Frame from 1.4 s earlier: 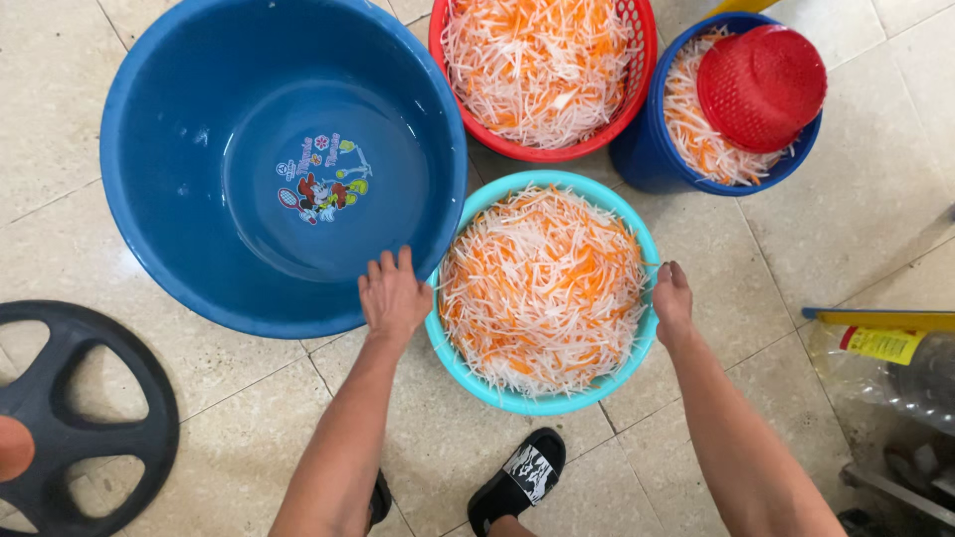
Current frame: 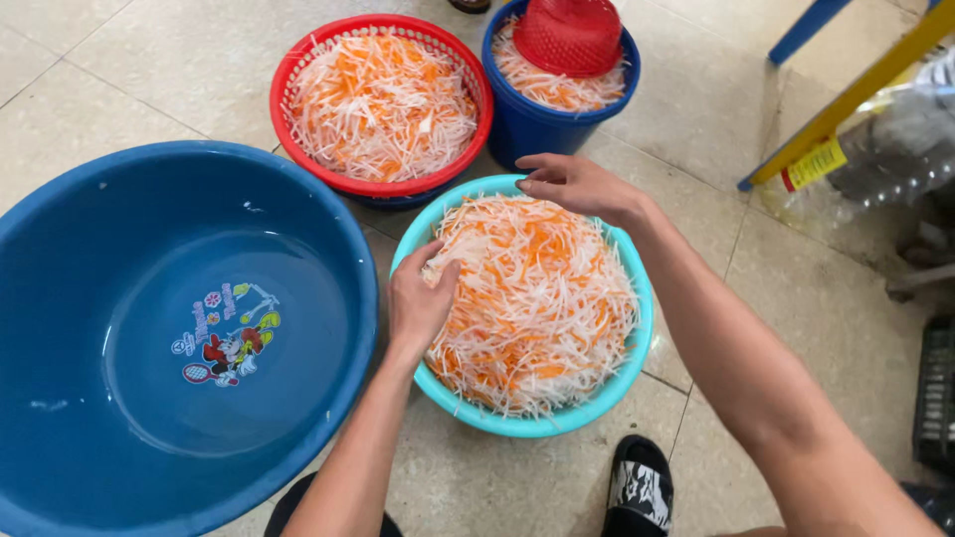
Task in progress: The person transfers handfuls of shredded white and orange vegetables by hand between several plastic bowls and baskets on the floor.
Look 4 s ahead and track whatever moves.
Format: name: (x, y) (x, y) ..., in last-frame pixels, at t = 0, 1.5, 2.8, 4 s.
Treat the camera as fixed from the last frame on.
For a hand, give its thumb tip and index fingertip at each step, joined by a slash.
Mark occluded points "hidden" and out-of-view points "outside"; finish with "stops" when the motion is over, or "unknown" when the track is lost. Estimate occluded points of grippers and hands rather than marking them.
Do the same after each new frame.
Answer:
handful of shredded white and orange vegetables: hidden (559, 289) (580, 260) (284, 223)
left hand: (457, 262)/(439, 239) (537, 346)/(535, 248) (563, 314)/(545, 238) (282, 269)/(204, 225)
right hand: (525, 189)/(520, 164) (576, 337)/(579, 245) (578, 312)/(579, 242) (295, 276)/(256, 206)

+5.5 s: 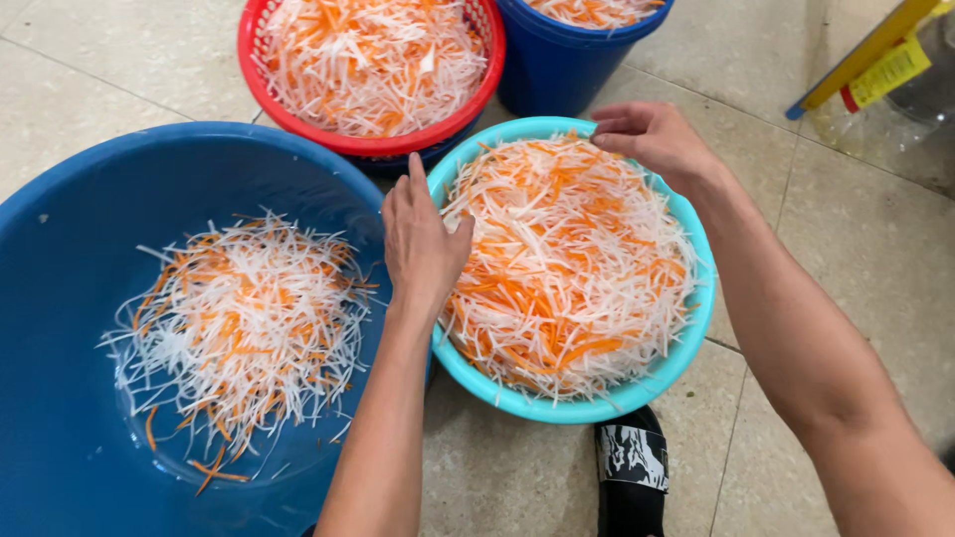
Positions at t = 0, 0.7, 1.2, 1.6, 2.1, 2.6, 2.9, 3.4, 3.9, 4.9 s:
handful of shredded white and orange vegetables: hidden hidden hidden (545, 207) (549, 209) (550, 193) (567, 174) (591, 144) (397, 146) hidden
left hand: (473, 216)/(406, 150) (534, 276)/(458, 210) (519, 279)/(437, 256) (529, 221)/(450, 202) (562, 265)/(498, 199) (587, 252)/(567, 202) (594, 221)/(574, 178) (621, 194)/(596, 137) (435, 182)/(383, 113) (475, 235)/(456, 184)
right hand: (593, 142)/(586, 117) (527, 188)/(534, 163) (577, 207)/(577, 174) (581, 191)/(589, 157) (575, 258)/(563, 167) (588, 254)/(553, 150) (605, 242)/(578, 124) (635, 214)/(599, 137) (450, 206)/(390, 128) (574, 299)/(540, 188)

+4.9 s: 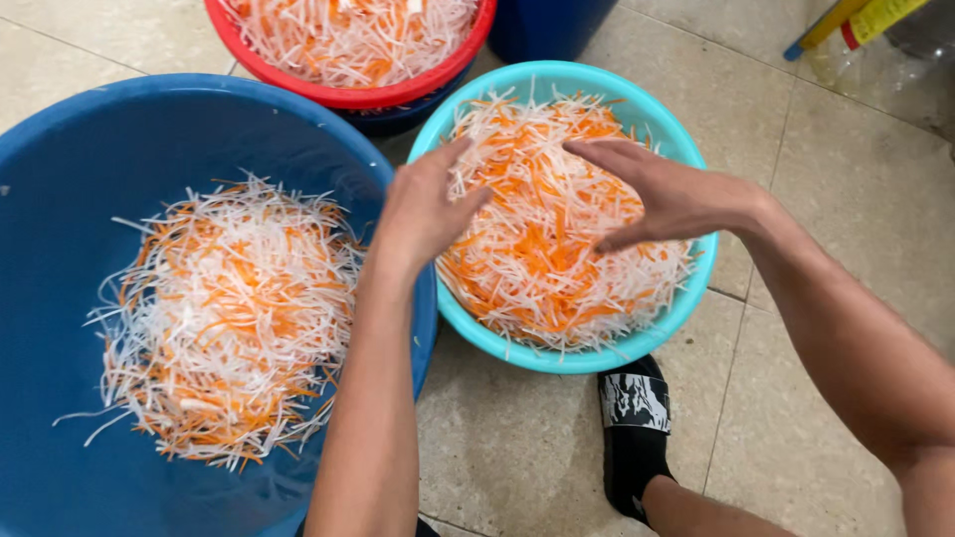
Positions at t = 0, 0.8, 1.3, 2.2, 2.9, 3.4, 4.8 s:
handful of shredded white and orange vegetables: hidden (556, 195) (557, 195) (598, 164) (621, 131) (481, 93) hidden
left hand: (488, 193)/(465, 140) (529, 236)/(522, 153) (536, 269)/(464, 168) (606, 214)/(576, 130) (640, 194)/(603, 93) (508, 148)/(443, 46) (317, 173)/(291, 149)
right hand: (594, 256)/(557, 140) (591, 228)/(561, 156) (615, 235)/(605, 134) (609, 203)/(586, 160) (649, 175)/(625, 142) (530, 137)/(506, 96) (515, 119)/(524, 90)

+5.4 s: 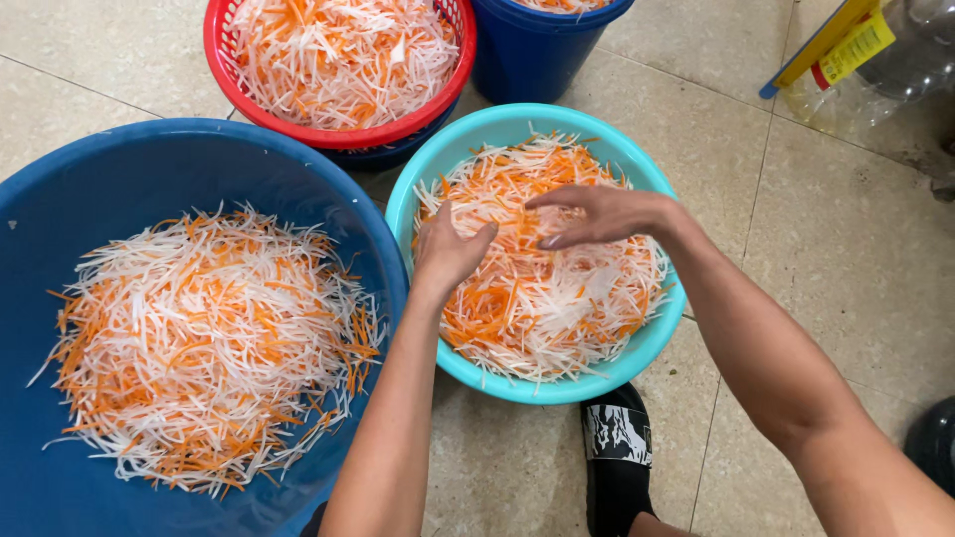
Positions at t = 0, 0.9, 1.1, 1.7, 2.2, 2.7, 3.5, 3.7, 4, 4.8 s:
handful of shredded white and orange vegetables: hidden (518, 213) (521, 212) (550, 184) (590, 154) (565, 151) (192, 380) (192, 380) hidden hidden
left hand: (496, 227)/(449, 199) (527, 273)/(459, 204) (534, 273)/(463, 203) (575, 257)/(515, 157) (614, 237)/(550, 117) (595, 216)/(511, 90) (210, 374)/(151, 297) (183, 339)/(152, 312) (253, 261)/(206, 275) (483, 249)/(450, 232)
right hand: (549, 248)/(536, 203) (549, 231)/(557, 176) (550, 229)/(557, 186) (564, 227)/(540, 184) (607, 209)/(580, 155) (580, 193)/(546, 127) (234, 296)/(191, 248) (266, 274)/(243, 245) (431, 283)/(385, 209) (539, 276)/(510, 202)

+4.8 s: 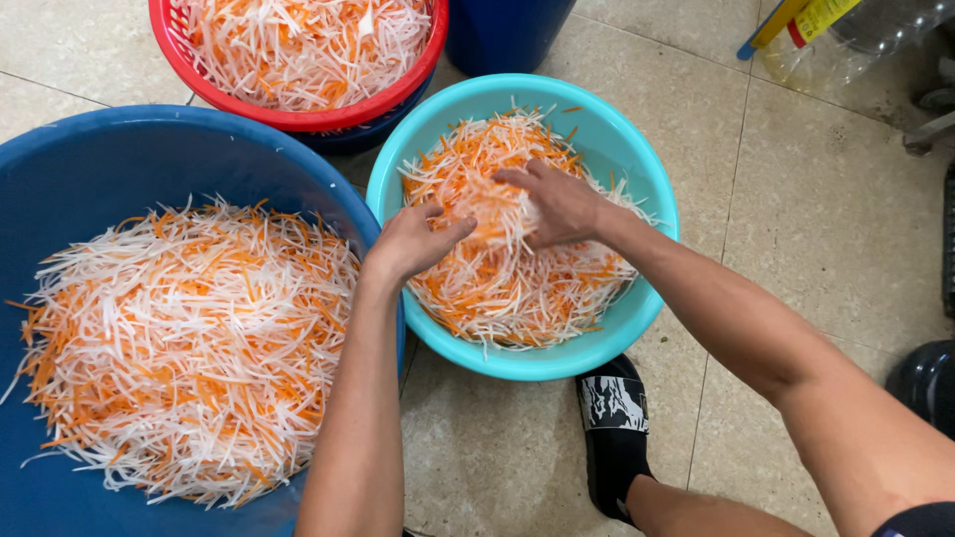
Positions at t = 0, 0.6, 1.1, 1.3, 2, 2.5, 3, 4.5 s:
handful of shredded white and orange vegetables: hidden hidden (548, 221) (543, 218) (526, 218) (550, 230) (568, 192) (421, 134)
left hand: (473, 226)/(437, 210) (488, 215)/(415, 212) (490, 209)/(407, 243) (484, 190)/(414, 206) (519, 201)/(459, 194) (550, 201)/(510, 197) (567, 173)/(555, 152) (384, 129)/(369, 82)
right hand: (531, 251)/(497, 176) (600, 197)/(625, 160) (597, 184)/(610, 189) (580, 176)/(569, 178) (536, 206)/(533, 176) (570, 215)/(548, 206) (586, 186)/(559, 168) (453, 123)/(410, 95)

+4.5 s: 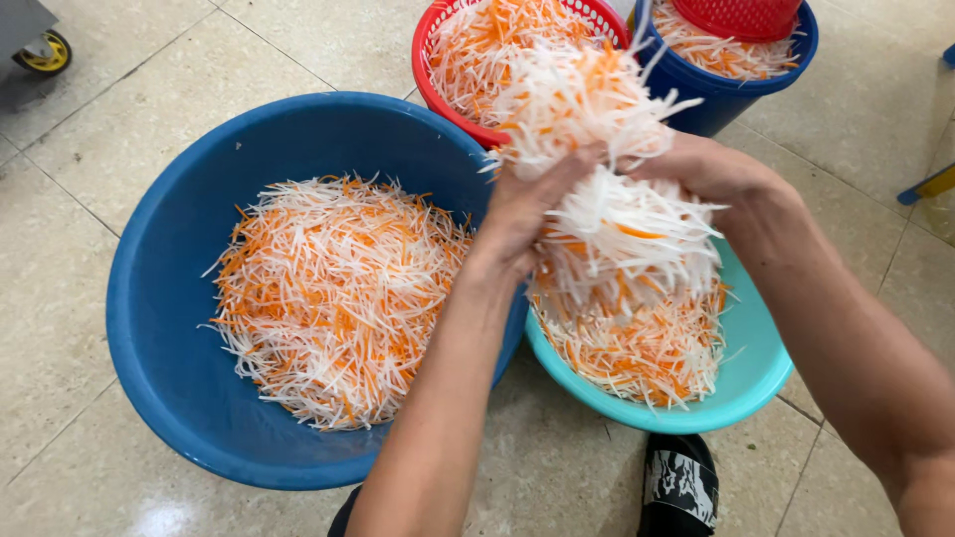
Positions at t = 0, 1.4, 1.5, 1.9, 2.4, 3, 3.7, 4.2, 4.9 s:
handful of shredded white and orange vegetables: (600, 179) (350, 235) (350, 235) hidden hidden hidden hidden hidden hidden
handful of shredded white and orange vegetables: hidden hidden hidden hidden (610, 243) (649, 260) (638, 269) (646, 270) (730, 260)
left hand: (595, 161)/(585, 130) (307, 209)/(281, 211) (309, 206)/(293, 211) (395, 178)/(390, 188) (601, 250)/(569, 223) (631, 250)/(554, 221) (645, 292)/(590, 251) (661, 291)/(595, 243) (740, 299)/(662, 214)
right hand: (631, 177)/(598, 150) (376, 239)/(359, 215) (381, 248)/(367, 229) (560, 170)/(559, 162) (621, 223)/(627, 217) (706, 244)/(706, 245) (663, 289)/(660, 255) (661, 279)/(641, 269) (742, 281)/(712, 262)

